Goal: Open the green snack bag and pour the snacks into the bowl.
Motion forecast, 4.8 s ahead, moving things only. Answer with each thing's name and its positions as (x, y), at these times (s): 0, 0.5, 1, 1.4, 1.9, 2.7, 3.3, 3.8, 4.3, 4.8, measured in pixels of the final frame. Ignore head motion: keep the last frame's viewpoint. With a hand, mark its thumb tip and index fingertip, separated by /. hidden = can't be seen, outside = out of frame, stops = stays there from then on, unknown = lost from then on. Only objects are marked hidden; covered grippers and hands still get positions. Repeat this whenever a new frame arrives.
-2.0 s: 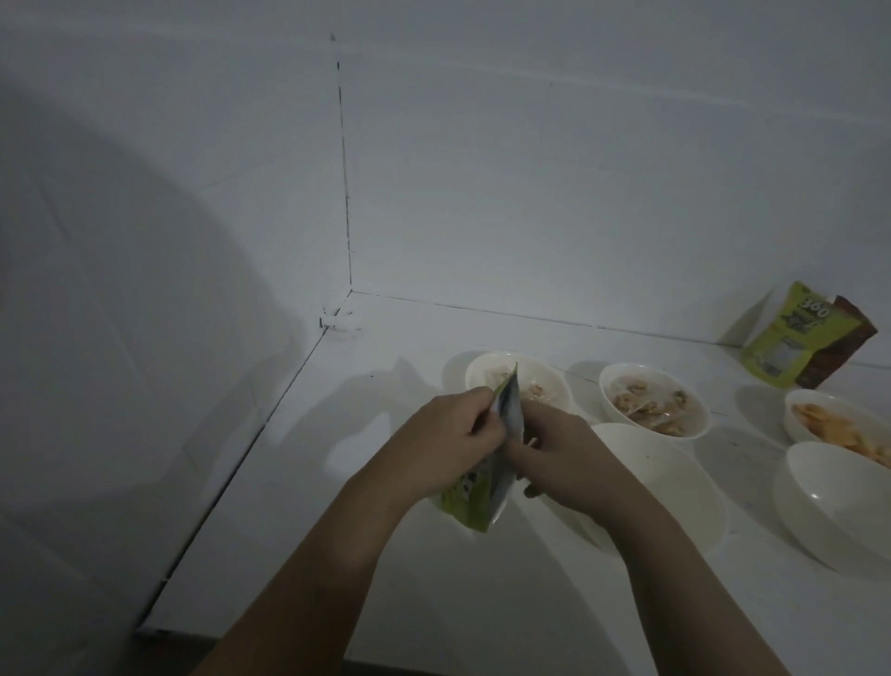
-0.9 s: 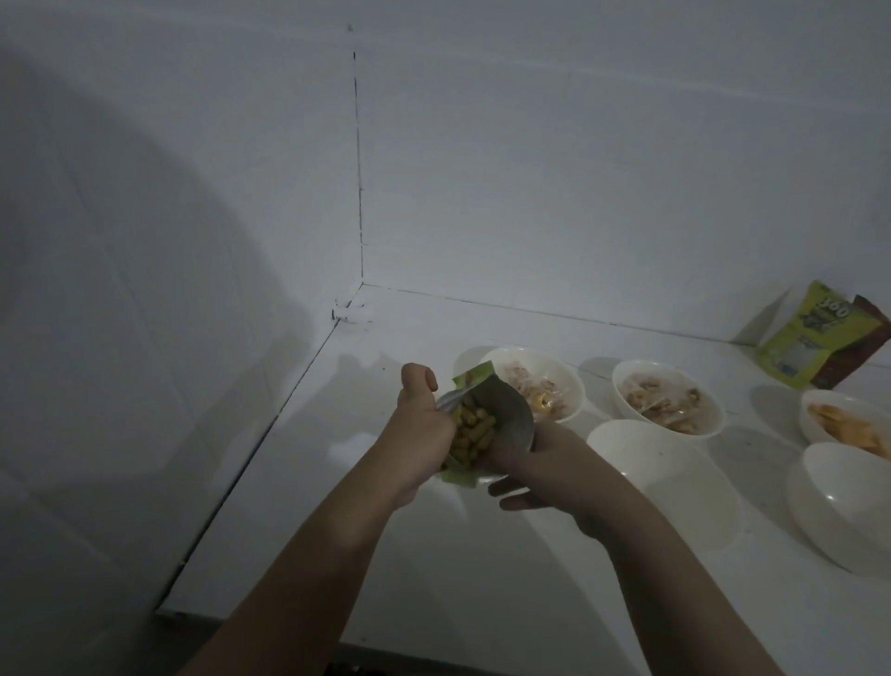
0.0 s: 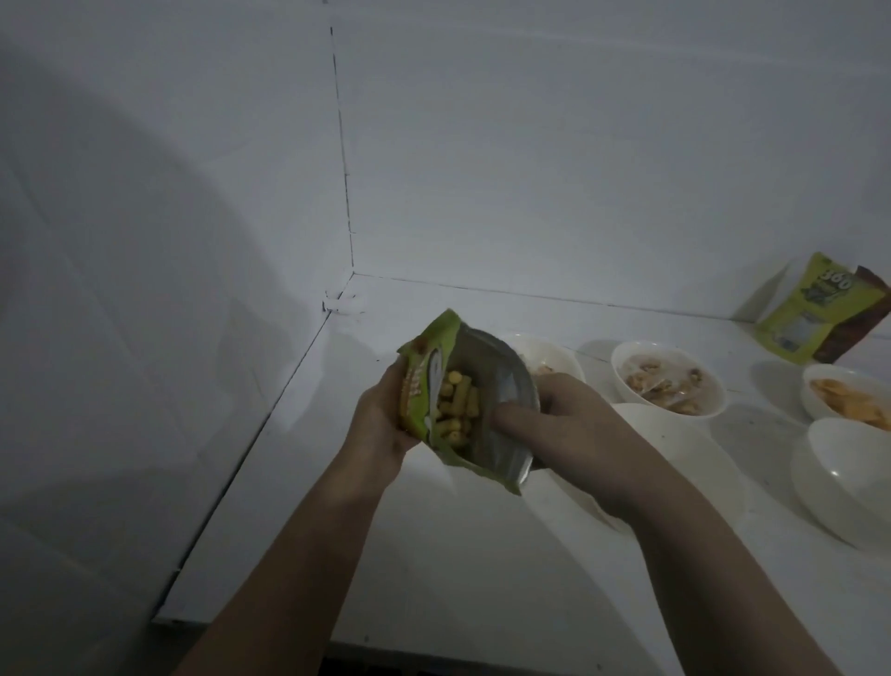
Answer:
green Deka Mini Bites snack bag: (462, 401) (474, 398) (558, 378) (589, 377) (595, 374) (606, 376) (611, 377) (618, 381) (632, 384) (634, 384)
right hand: (490, 411)/(483, 432) (509, 336)/(531, 389) (629, 399)/(653, 427) (705, 321)/(677, 333) (689, 341)/(688, 347) (697, 362)/(696, 366) (706, 366)/(704, 370) (711, 370)/(715, 379) (722, 379)/(729, 388) (725, 369)/(731, 379)

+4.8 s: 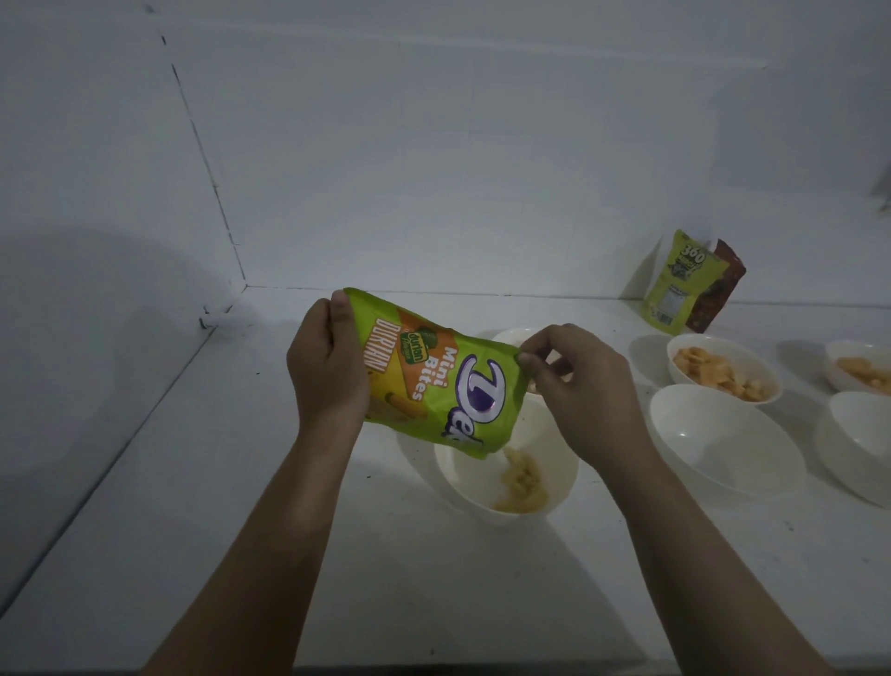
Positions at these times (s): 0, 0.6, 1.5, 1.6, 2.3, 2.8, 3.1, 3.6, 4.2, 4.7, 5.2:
green Deka Mini Bites snack bag: (436, 376) (431, 368) (440, 390) (446, 390) (514, 363) (512, 379) (522, 372) (522, 355) (513, 365) (443, 334) (572, 314)
left hand: (330, 292)/(349, 337) (328, 287)/(347, 332) (401, 296)/(395, 340) (405, 303)/(400, 339) (469, 303)/(482, 297) (489, 326)/(488, 314) (498, 362)/(497, 336) (486, 399)/(488, 378) (492, 277)/(503, 275) (373, 273)/(382, 264) (487, 339)/(485, 326)
right hand: (527, 353)/(526, 363) (523, 357)/(519, 365) (439, 316)/(428, 328) (456, 318)/(441, 328) (595, 327)/(575, 310) (554, 345)/(546, 339) (547, 332)/(552, 331) (560, 315)/(564, 319) (532, 335)/(536, 325) (476, 389)/(481, 382) (624, 396)/(623, 385)

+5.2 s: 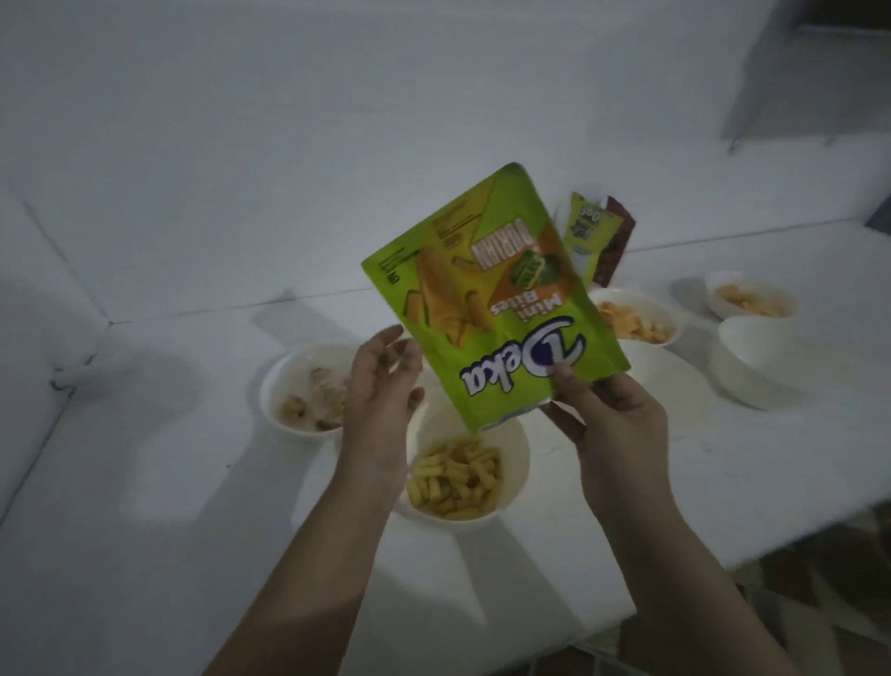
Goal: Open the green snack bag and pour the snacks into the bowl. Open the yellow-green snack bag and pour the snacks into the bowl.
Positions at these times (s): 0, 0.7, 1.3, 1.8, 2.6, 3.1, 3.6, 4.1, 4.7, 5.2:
green Deka Mini Bites snack bag: (494, 298) outside outside outside outside outside outside outside hidden hidden
left hand: (412, 343)/(408, 329) outside outside outside outside outside outside outside (771, 282)/(778, 278) (619, 214)/(624, 219)
right hand: (560, 374)/(557, 363) outside outside outside outside outside outside outside (843, 258)/(828, 283) (707, 191)/(696, 219)

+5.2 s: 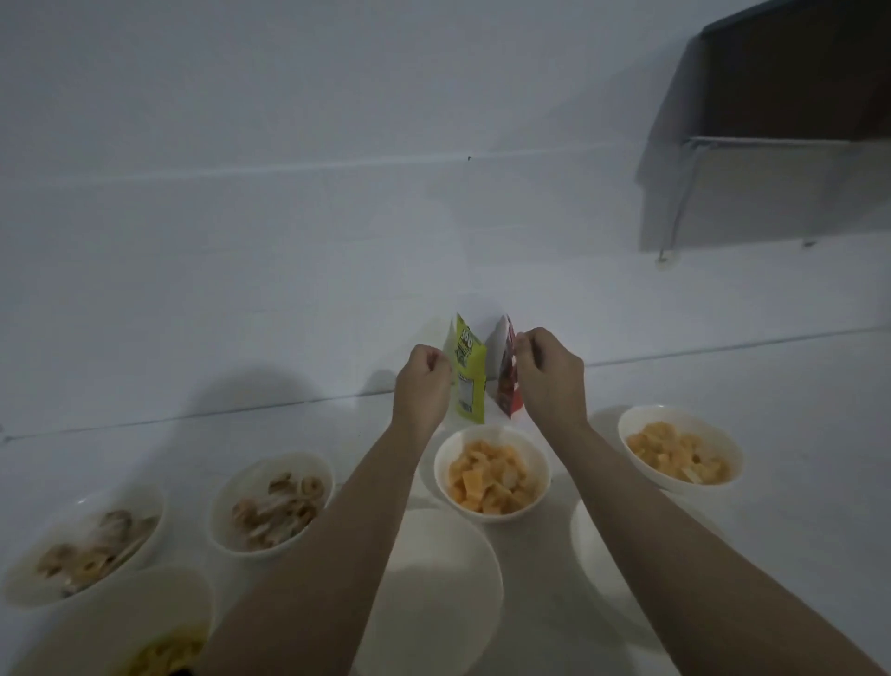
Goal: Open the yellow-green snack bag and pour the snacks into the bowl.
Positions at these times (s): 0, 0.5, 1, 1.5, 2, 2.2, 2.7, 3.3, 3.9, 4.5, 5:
yellow-green 360 snack bag: (469, 369) (471, 372) (455, 343) (614, 386) outside outside outside outside outside outside outside
left hand: (440, 355)/(448, 361) (480, 332)/(469, 357) (446, 314)/(439, 331) (601, 342)/(603, 376) outside outside outside outside outside outside outside
right hand: (527, 334)/(523, 364) (512, 319)/(511, 344) (516, 321)/(513, 345) (650, 348)/(636, 375) outside outside outside outside outside outside outside

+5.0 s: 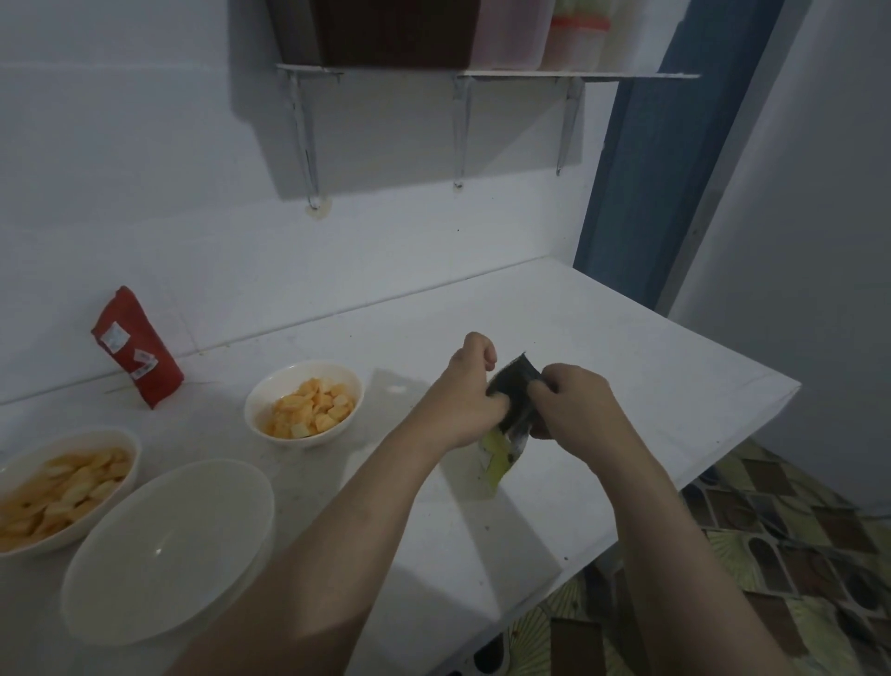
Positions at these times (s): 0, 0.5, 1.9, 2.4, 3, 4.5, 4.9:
yellow-green 360 snack bag: (511, 415) (521, 409) (439, 398) (238, 363) outside outside outside
left hand: (500, 390)/(496, 361) (469, 361)/(473, 376) (402, 358)/(430, 367) (194, 342)/(208, 348) outside outside outside
right hand: (540, 384)/(540, 404) (556, 364)/(556, 388) (495, 397)/(510, 424) (298, 335)/(298, 369) outside outside outside

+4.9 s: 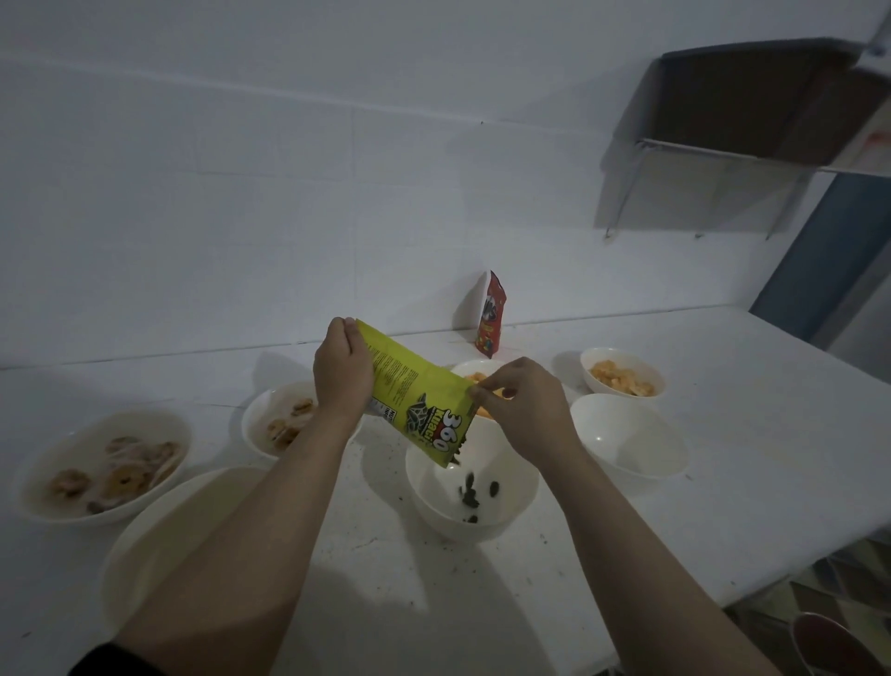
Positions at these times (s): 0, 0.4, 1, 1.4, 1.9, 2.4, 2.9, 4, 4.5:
yellow-green 360 snack bag: (415, 393) (415, 404) (413, 405) (408, 403) (410, 406) (414, 405) (420, 402) (434, 400) (432, 395)
left hand: (347, 318)/(356, 347) (345, 327)/(357, 356) (340, 331)/(350, 360) (336, 330)/(344, 360) (337, 333)/(345, 363) (342, 331)/(350, 361) (352, 328)/(358, 357) (369, 328)/(372, 357) (364, 322)/(367, 351)
right hand: (474, 382)/(476, 384) (476, 394)/(477, 394) (473, 397)/(473, 395) (468, 398)/(469, 398) (473, 406)/(474, 406) (477, 404)/(476, 406) (481, 404)/(482, 405) (503, 404)/(498, 405) (503, 398)/(499, 403)

